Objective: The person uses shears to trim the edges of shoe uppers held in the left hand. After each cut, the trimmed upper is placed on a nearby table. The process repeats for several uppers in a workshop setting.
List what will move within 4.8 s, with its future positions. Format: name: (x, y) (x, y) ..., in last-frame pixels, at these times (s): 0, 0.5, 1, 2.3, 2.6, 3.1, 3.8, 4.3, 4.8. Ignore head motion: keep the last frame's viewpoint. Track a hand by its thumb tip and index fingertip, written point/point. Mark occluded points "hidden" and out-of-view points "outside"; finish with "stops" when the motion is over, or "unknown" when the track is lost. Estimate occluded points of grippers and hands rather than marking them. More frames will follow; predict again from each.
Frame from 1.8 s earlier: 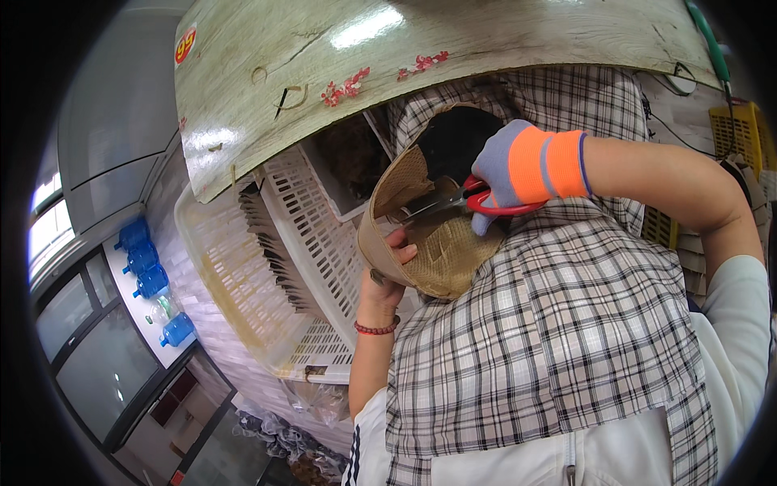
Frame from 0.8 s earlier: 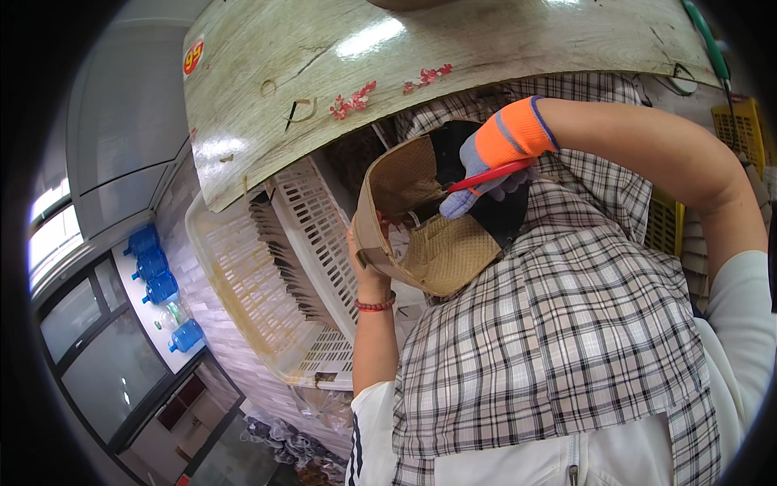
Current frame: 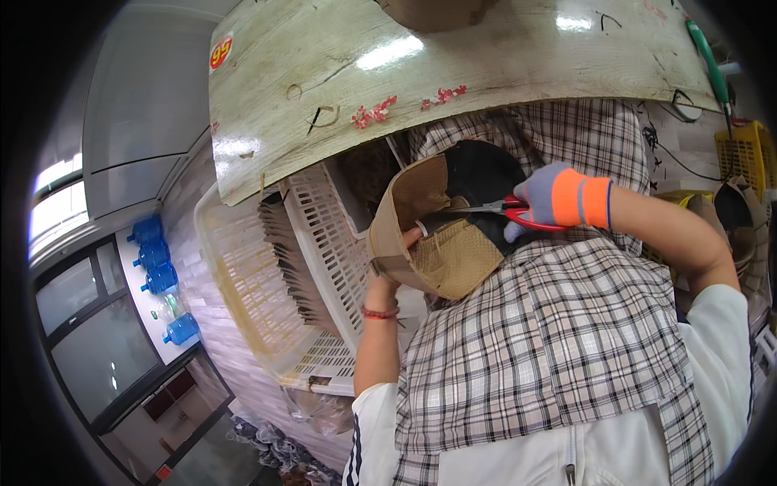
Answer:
red-handled shears: (500, 208) (501, 252) (478, 187) (509, 192) (511, 190) (505, 192) (514, 184) (523, 180) (523, 181)
single tan shoe upper: (443, 225) (441, 217) (443, 202) (447, 223) (456, 227) (453, 228) (451, 223) (437, 217) (437, 217)
left hand: (409, 237)/(406, 226) (357, 242)/(383, 228) (364, 220)/(383, 204) (354, 260)/(423, 251) (371, 256)/(441, 271) (383, 280)/(441, 280) (381, 264)/(404, 275) (385, 259)/(391, 254) (392, 256)/(380, 242)
right hand: (505, 242)/(531, 210) (509, 265)/(526, 235) (503, 173)/(503, 153) (521, 204)/(525, 187) (521, 206)/(527, 189) (521, 206)/(528, 191) (528, 201)/(531, 184) (536, 199)/(538, 183) (535, 200)/(538, 184)

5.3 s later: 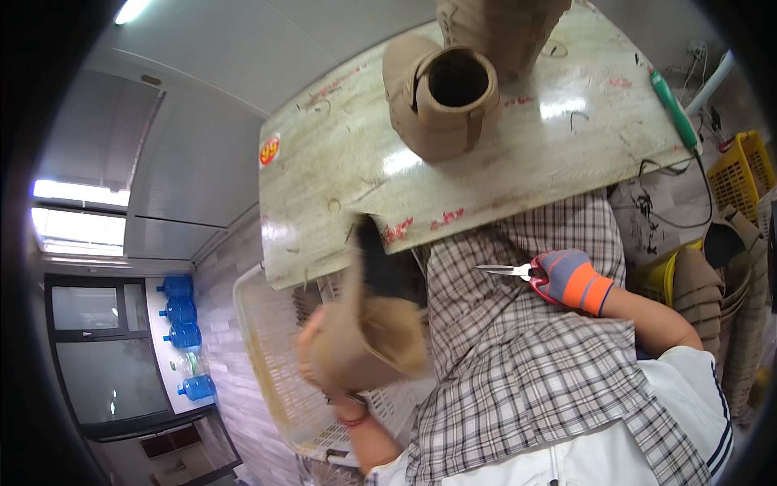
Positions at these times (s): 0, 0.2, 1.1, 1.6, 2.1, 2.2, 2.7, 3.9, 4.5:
red-handled shears: (523, 271) (546, 241) (616, 116) (635, 126) stops
single tan shoe upper: (367, 322) (298, 222) (438, 96) (357, 144) hidden hidden hidden hidden hidden
short stack of tan shoe uppers: (442, 103) (442, 103) (454, 129) (414, 153) hidden hidden hidden hidden outside
tall stack of tan shoe uppers: (504, 27) (504, 27) (504, 27) (504, 27) (504, 27) (504, 27) (500, 5) outside (478, 21)
left hand: (342, 323)/(335, 305) (250, 245)/(256, 214) (409, 69)/(424, 54) (300, 130)/(320, 102) unknown
right hand: (535, 280)/(538, 269) (558, 252)/(561, 239) (614, 126)/(620, 119) (439, 129)/(432, 126) unknown

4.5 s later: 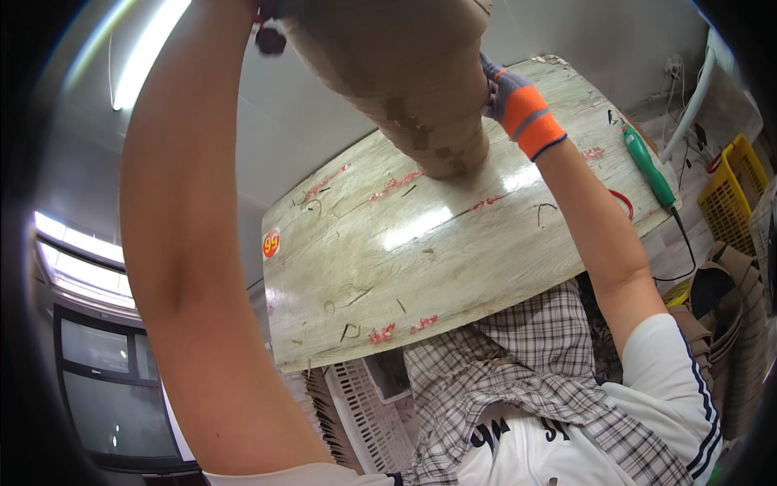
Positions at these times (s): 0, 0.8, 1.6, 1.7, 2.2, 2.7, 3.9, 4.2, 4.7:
single tan shoe upper: hidden hidden (321, 251) (321, 255) (323, 230) (312, 216) outside (331, 483) (343, 474)
short stack of tan shoe uppers: (382, 36) (341, 85) (348, 201) (343, 204) (339, 186) (330, 180) (314, 470) (320, 467) (329, 461)
tall stack of tan shoe uppers: (439, 128) (409, 122) (408, 118) (414, 107) (411, 119) (419, 114) (286, 417) (294, 413) (305, 405)
left hand: outside (336, 15)/outside (307, 263)/(283, 248) (320, 267)/(295, 260) (307, 277)/(309, 275) (303, 226)/(309, 218) outside unknown
right hand: (481, 52)/(473, 64) (426, 78)/(421, 68) (444, 112)/(447, 117) (447, 95)/(446, 98) (467, 75)/(460, 79) (457, 72)/(446, 69) (263, 402)/(263, 386) (347, 316)/(333, 308) (448, 279)/(436, 266)

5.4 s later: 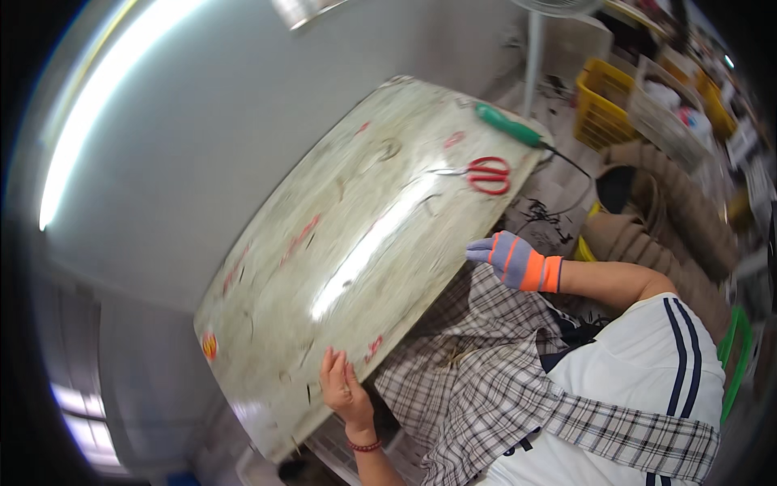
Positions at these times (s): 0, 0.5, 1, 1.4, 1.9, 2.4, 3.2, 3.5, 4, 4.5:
long stack of tan shoe uppers: (656, 261) (656, 261) (656, 261) (678, 273) (683, 273) (686, 274) (638, 263) (530, 230) (316, 183) (304, 183)
left hand: (346, 366)/(342, 353) (513, 274)/(519, 265) (560, 261)/(547, 236) (578, 254)/(573, 240) (609, 293)/(604, 280) (618, 285)/(618, 292) (566, 309)/(580, 292) (432, 343)/(440, 289) (261, 309)/(267, 300) (264, 302)/(255, 296)
right hand: (495, 264)/(469, 256) (650, 270)/(658, 254) (722, 359)/(717, 360) (726, 363)/(727, 353) (716, 359)/(715, 349) (710, 372)/(707, 365) (716, 362)/(718, 349) (694, 224)/(687, 212) (397, 93)/(413, 97) (525, 103)/(540, 80)

